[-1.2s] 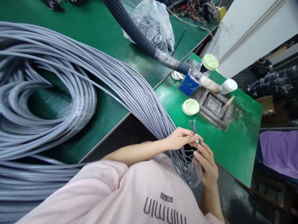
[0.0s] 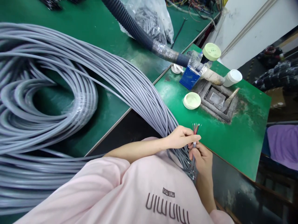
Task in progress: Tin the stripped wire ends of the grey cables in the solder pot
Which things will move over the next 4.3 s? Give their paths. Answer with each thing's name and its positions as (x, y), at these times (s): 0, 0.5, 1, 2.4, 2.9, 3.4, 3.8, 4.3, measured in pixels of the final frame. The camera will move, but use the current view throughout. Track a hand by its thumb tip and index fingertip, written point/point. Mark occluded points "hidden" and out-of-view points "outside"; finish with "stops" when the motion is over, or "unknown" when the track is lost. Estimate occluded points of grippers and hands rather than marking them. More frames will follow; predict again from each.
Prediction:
bundle of grey cables: (122, 78) (122, 78) (122, 78) (130, 91) (136, 98) (152, 111) (149, 109) (150, 109)
left hand: (202, 138)/(196, 146) (200, 137)/(197, 145) (201, 139)/(194, 148) (188, 162)/(184, 149) (183, 170)/(179, 158) (184, 186)/(186, 179) (186, 195)/(200, 182) (185, 194)/(198, 181)
right hand: (193, 148)/(190, 152) (192, 149)/(189, 150) (191, 150)/(189, 152) (183, 181)/(178, 180) (188, 175)/(185, 170) (193, 200)/(189, 179) (212, 210)/(225, 192) (209, 207)/(228, 195)

